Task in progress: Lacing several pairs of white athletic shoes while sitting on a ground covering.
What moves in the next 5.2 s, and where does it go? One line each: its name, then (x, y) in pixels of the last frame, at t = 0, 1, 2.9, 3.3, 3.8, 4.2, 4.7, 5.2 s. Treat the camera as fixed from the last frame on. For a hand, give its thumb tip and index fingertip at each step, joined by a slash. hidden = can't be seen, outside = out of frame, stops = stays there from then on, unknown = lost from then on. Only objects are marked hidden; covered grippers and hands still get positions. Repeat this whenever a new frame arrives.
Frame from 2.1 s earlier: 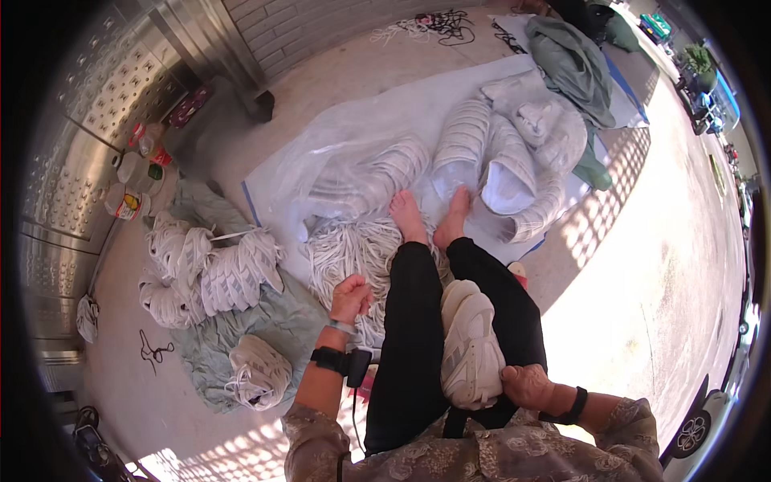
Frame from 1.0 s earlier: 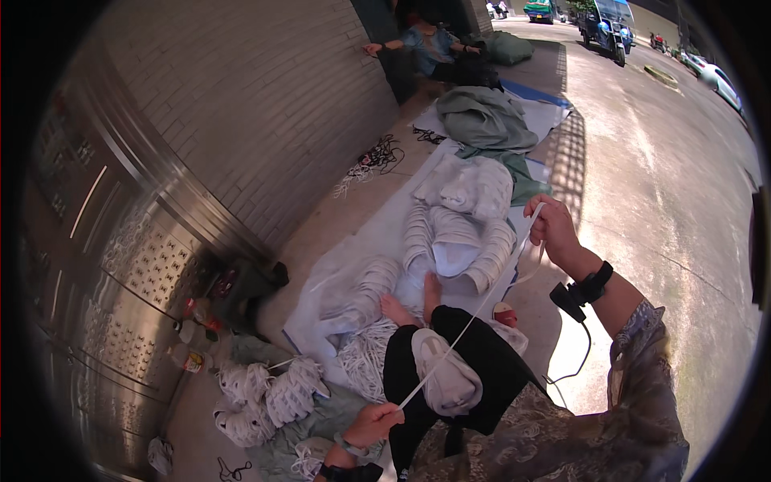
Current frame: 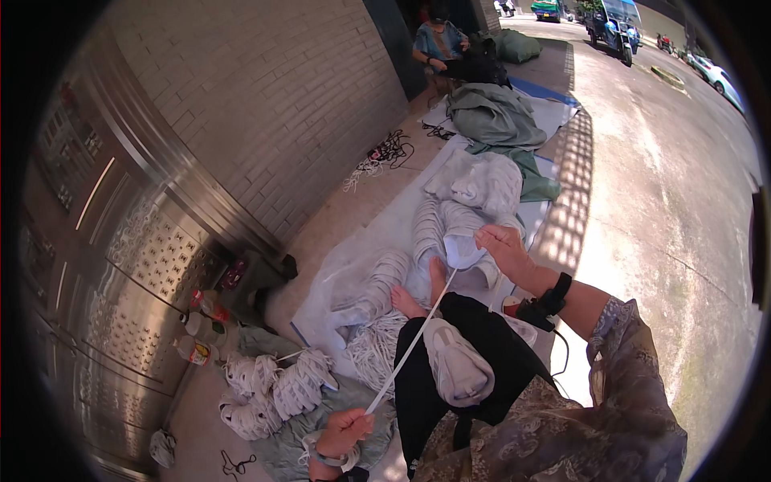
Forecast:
flat white shoelace: (416, 340) (445, 313) (451, 345) (449, 350) (446, 351) (443, 352) (438, 354) (445, 351)
left hand: (370, 417)/(373, 424) (398, 406)/(401, 411) (451, 359)/(443, 359) (451, 360)/(438, 358) (447, 364)/(432, 355) (445, 364)/(430, 354) (440, 365)/(428, 356) (444, 362)/(436, 355)
right hand: (478, 235)/(481, 247) (497, 217)/(493, 229) (465, 348)/(463, 348) (464, 346)/(466, 345) (462, 350)/(464, 348) (458, 352)/(461, 350) (450, 355)/(449, 352) (459, 348)/(457, 346)

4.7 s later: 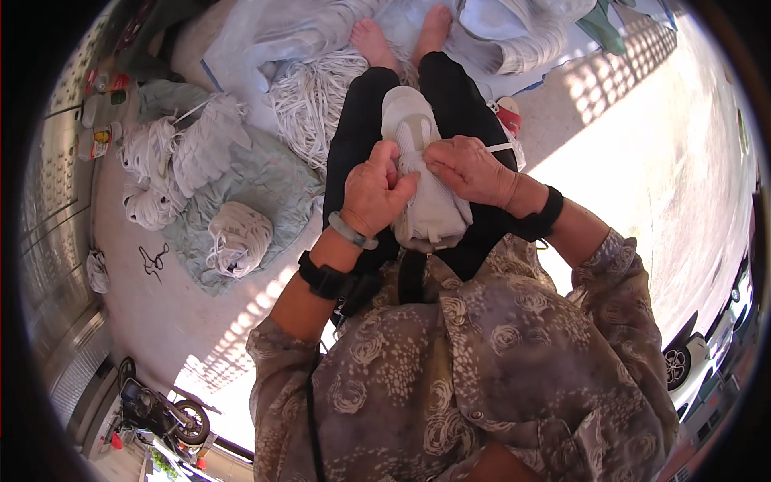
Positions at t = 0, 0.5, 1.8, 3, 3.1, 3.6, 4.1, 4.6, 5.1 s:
flat white shoelace: (416, 158) (428, 157) (427, 158) (395, 166) (399, 164) (427, 160) (431, 170) (425, 144) (431, 146)
left hand: (413, 178)/(397, 154) (420, 175)/(412, 160) (419, 168)/(416, 158) (238, 224)/(237, 233) (260, 214)/(255, 213) (366, 166)/(367, 164) (112, 198)/(107, 192) (33, 244)/(35, 239) unknown
right hand: (434, 168)/(434, 162) (451, 163)/(448, 157) (445, 155)/(446, 154) (475, 172)/(473, 158) (474, 168)/(471, 153) (494, 165)/(494, 154) (661, 150)/(663, 141) (456, 7)/(455, 4) (475, 7)/(474, 6)

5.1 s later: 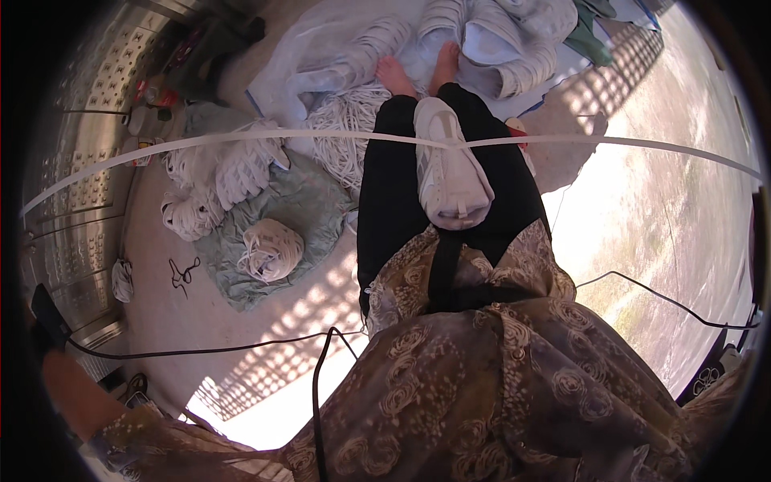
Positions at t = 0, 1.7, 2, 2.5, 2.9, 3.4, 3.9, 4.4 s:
flat white shoelace: (448, 145) (452, 142) (452, 141) (437, 145) (435, 146) (436, 150) (434, 148) (432, 145)
left hand: (40, 245)/(42, 249) (430, 163)/(446, 148) (431, 162)/(447, 147) (417, 157)/(419, 135) (345, 161)/(350, 162) (410, 156)/(412, 161) (414, 153)/(412, 164) (418, 151)/(416, 156)
right hand: (475, 37)/(475, 38) (458, 141)/(461, 148) (457, 141)/(457, 145) (456, 146)/(457, 140) (459, 143)/(461, 142) (466, 149)/(469, 147) (444, 182)/(437, 156) (447, 177)/(442, 152)

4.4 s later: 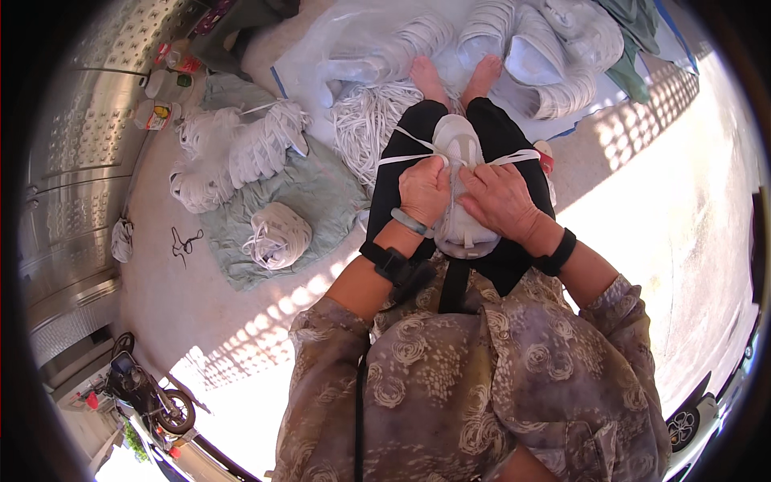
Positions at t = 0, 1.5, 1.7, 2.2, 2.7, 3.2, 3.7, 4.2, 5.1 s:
flat white shoelace: (458, 165) (485, 157) (486, 158) (476, 166) (478, 164) (486, 155) (451, 162) (447, 151) (448, 170)
left hand: (443, 169)/(440, 174) (433, 180)/(415, 180) (434, 179)/(416, 180) (437, 190)/(424, 182) (440, 188)/(425, 181) (444, 183)/(433, 172) (455, 185)/(454, 172) (463, 186)/(463, 176) (442, 187)/(446, 185)
right hand: (468, 202)/(467, 176) (439, 178)/(446, 161) (436, 177)/(444, 155) (442, 186)/(448, 166) (441, 182)/(451, 163) (446, 178)/(451, 163) (460, 180)/(464, 166) (466, 175)/(468, 171) (460, 186)/(459, 184)

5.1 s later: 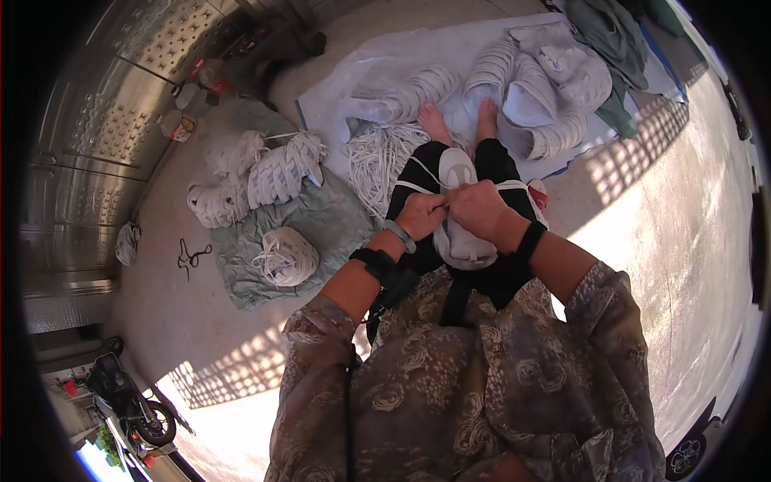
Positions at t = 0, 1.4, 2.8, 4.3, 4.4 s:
flat white shoelace: (451, 195) (470, 190) (481, 206) (469, 195) (469, 195)
left hand: (444, 210)/(449, 209) (450, 194)/(440, 192) (441, 205)/(438, 196) (463, 204)/(423, 158) (463, 204)/(423, 158)
right hand: (461, 209)/(460, 208) (519, 217)/(519, 206) (627, 229)/(628, 224) (472, 185)/(471, 179) (471, 185)/(471, 179)

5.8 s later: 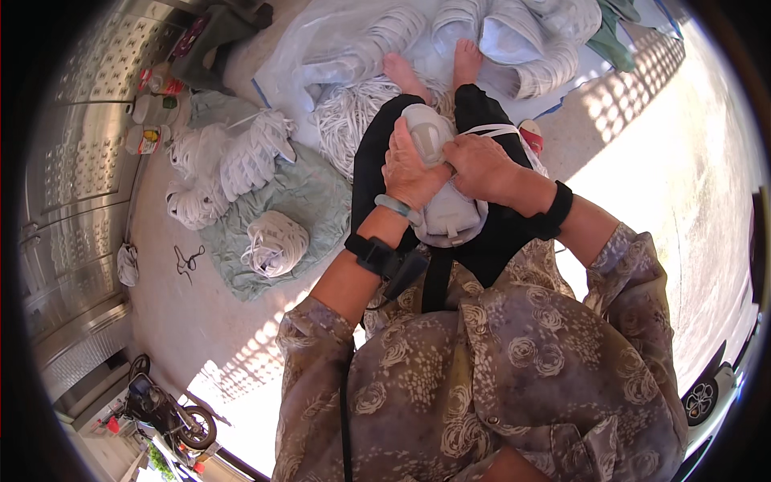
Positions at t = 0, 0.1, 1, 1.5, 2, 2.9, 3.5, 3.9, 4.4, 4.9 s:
flat white shoelace: (464, 140) (462, 138) (452, 162) (452, 165) (454, 165) (470, 154) (430, 165) (438, 170) (449, 165) (449, 165)
left hand: (454, 162)/(401, 116) (455, 161)/(402, 117) (448, 170)/(413, 120) (442, 174)/(415, 120) (441, 171)/(418, 120) (459, 170)/(459, 166) (262, 290)/(260, 296) (357, 196)/(352, 197) (424, 181)/(414, 172) (429, 178)/(417, 176)
right hand: (459, 178)/(452, 161) (458, 173)/(455, 158) (469, 169)/(463, 158) (468, 176)/(458, 162) (472, 172)/(453, 162) (466, 170)/(451, 148) (480, 162)/(477, 141) (469, 138)/(458, 129) (469, 138)/(460, 136) (475, 149)/(464, 141)

